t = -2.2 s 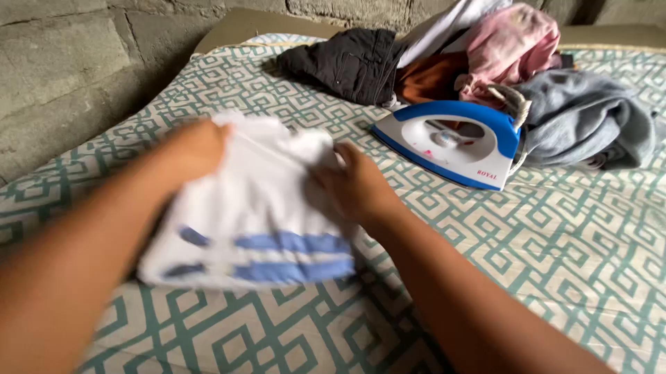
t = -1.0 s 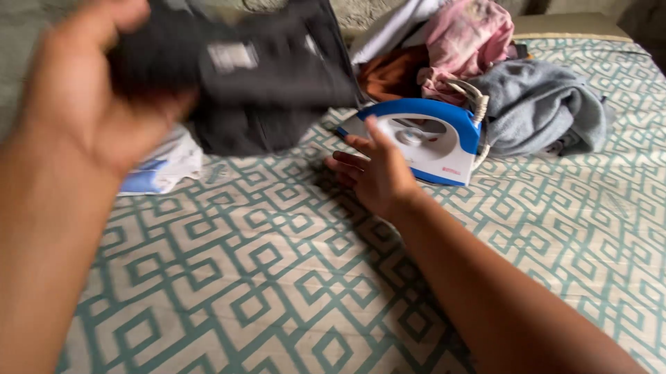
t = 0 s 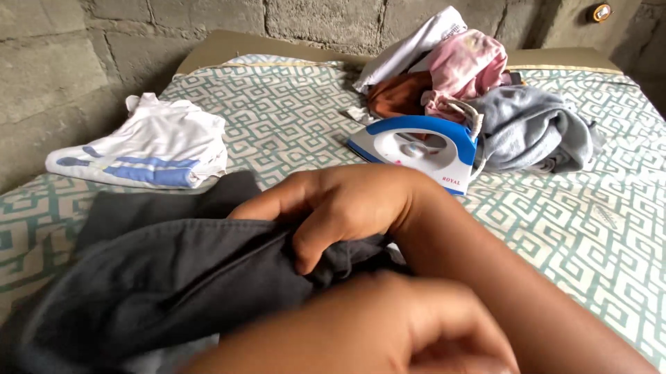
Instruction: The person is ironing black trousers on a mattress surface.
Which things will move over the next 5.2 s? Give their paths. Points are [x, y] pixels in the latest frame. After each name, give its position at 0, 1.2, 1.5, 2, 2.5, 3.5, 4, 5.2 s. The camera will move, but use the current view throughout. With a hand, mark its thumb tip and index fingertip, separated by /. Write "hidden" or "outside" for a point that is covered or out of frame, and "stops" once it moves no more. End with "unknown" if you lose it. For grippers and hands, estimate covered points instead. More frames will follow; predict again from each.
black short trousers: [187, 275] [522, 237] [353, 291] [364, 269] [336, 225] [331, 258] [343, 265] [343, 182]
left hand: outside/[483, 347] [507, 358]/[499, 310] [297, 330]/[298, 325] [248, 148]/[226, 141] [273, 138]/[245, 145] [244, 370]/[227, 297] outside/[253, 345] [283, 158]/[274, 172]

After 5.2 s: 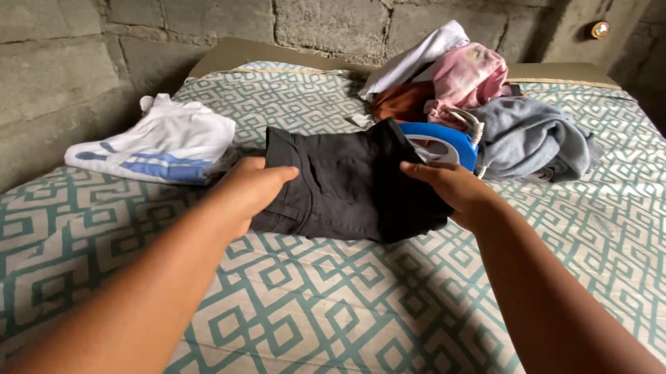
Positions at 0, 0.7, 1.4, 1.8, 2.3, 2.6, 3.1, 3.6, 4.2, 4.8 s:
black short trousers: [343, 185] [331, 212] [301, 234] [301, 234] [301, 234] [301, 234] [301, 234] [306, 233] [311, 252] [322, 256]
blue and white iron: [435, 151] [435, 151] [444, 147] [400, 225] [394, 227] [373, 205] [351, 217] [360, 206] [360, 206] [397, 236]
left hand: [290, 162]/[280, 175] [231, 208]/[204, 202] [382, 243]/[362, 204] [305, 217]/[281, 176] [271, 205]/[258, 182] [265, 203]/[253, 180] [250, 204]/[250, 182] [242, 185]/[218, 181] [267, 183]/[256, 185] [277, 195]/[282, 175]
right hand: [408, 160]/[396, 170] [408, 165]/[417, 149] [431, 124]/[428, 90] [396, 186]/[375, 161] [383, 183]/[369, 166] [376, 164]/[360, 145] [339, 190]/[326, 171] [342, 183]/[334, 157] [451, 328]/[456, 322] [370, 205]/[363, 177]

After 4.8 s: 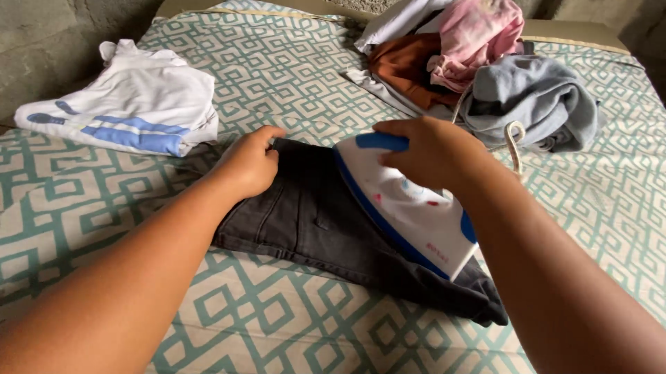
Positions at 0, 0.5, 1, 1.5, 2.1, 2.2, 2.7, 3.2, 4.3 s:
black short trousers: [338, 226] [345, 228] [353, 220] [355, 237] [372, 250] [375, 251] [369, 251] [366, 248] [363, 249]
blue and white iron: [408, 203] [364, 172] [424, 177] [407, 196] [400, 204] [390, 202] [369, 202] [371, 194] [399, 188]
left hand: [277, 153]/[282, 131] [264, 153]/[273, 146] [268, 148]/[276, 148] [275, 155]/[277, 148] [261, 199]/[239, 217] [261, 198]/[243, 213] [243, 194]/[231, 219] [221, 187]/[222, 185] [221, 197]/[209, 183]
right hand: [381, 168]/[373, 137] [325, 148]/[314, 121] [387, 156]/[378, 134] [386, 184]/[360, 162] [373, 192]/[352, 164] [358, 189]/[340, 161] [332, 188]/[319, 159] [329, 176]/[319, 150] [353, 163]/[351, 145]

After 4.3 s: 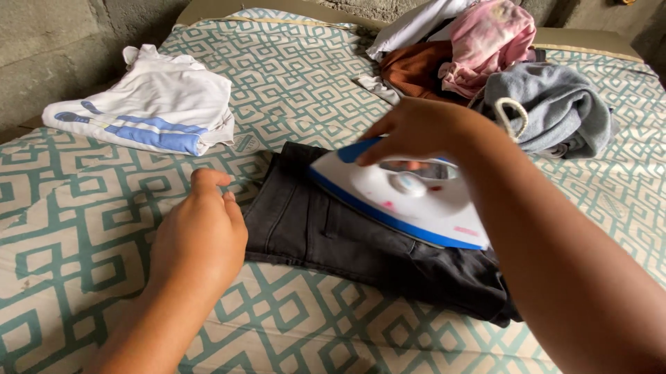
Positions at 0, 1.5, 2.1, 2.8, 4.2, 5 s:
black short trousers: [364, 237] [373, 222] [370, 218] [363, 227] [366, 230] [356, 241]
blue and white iron: [404, 192] [472, 210] [474, 200] [486, 246] [499, 263] [421, 222]
left hand: [231, 197]/[220, 183] [516, 349]/[515, 326] [517, 359]/[527, 336] [458, 349]/[453, 335] [304, 153]/[285, 153] [300, 154]/[286, 158]
right hand: [359, 166]/[358, 150] [444, 176]/[428, 151] [447, 157]/[438, 132] [470, 191]/[461, 172] [478, 201]/[469, 177] [394, 181]/[386, 159]

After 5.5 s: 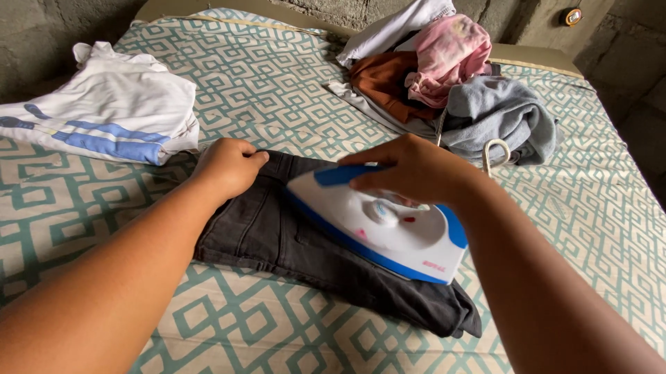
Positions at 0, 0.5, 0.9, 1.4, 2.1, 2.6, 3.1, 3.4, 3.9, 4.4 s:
black short trousers: [328, 244] [319, 240] [324, 250] [328, 239] [330, 242] [332, 236] [331, 240] [331, 251] [330, 258] [326, 255]
blue and white iron: [382, 218] [357, 199] [389, 225] [366, 183] [361, 173] [419, 200] [418, 218] [381, 213] [355, 223] [359, 212]
left hand: [266, 156]/[257, 159] [263, 151]/[255, 158] [262, 154]/[254, 161] [261, 154]/[252, 162] [259, 154]/[251, 160] [263, 156]/[255, 162] [265, 156]/[257, 162] [268, 153]/[261, 158] [272, 157]/[263, 160] [246, 202]/[220, 220]
right hand: [355, 187]/[344, 165] [327, 162]/[324, 139] [354, 191]/[343, 168] [348, 153]/[339, 129] [341, 156]/[330, 131] [413, 194]/[390, 169] [416, 215]/[389, 191] [360, 191]/[340, 165] [318, 193]/[304, 169] [324, 166]/[320, 147]

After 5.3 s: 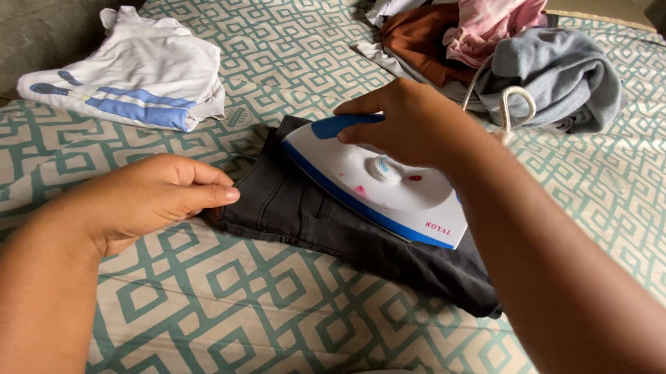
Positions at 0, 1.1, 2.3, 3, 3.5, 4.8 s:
black short trousers: [343, 226] [349, 235] [358, 231] [392, 232] [386, 234] [386, 234]
blue and white iron: [381, 180] [359, 187] [415, 180] [460, 201] [453, 223] [466, 250]
left hand: [232, 197]/[237, 206] [233, 200]/[239, 208] [282, 152]/[302, 156] [342, 157]/[364, 147] [329, 162]/[373, 152] [336, 164]/[376, 151]
right hand: [343, 145]/[333, 115] [328, 179]/[311, 144] [387, 116]/[380, 86] [438, 136]/[428, 112] [436, 146]/[427, 124] [446, 174]/[431, 152]

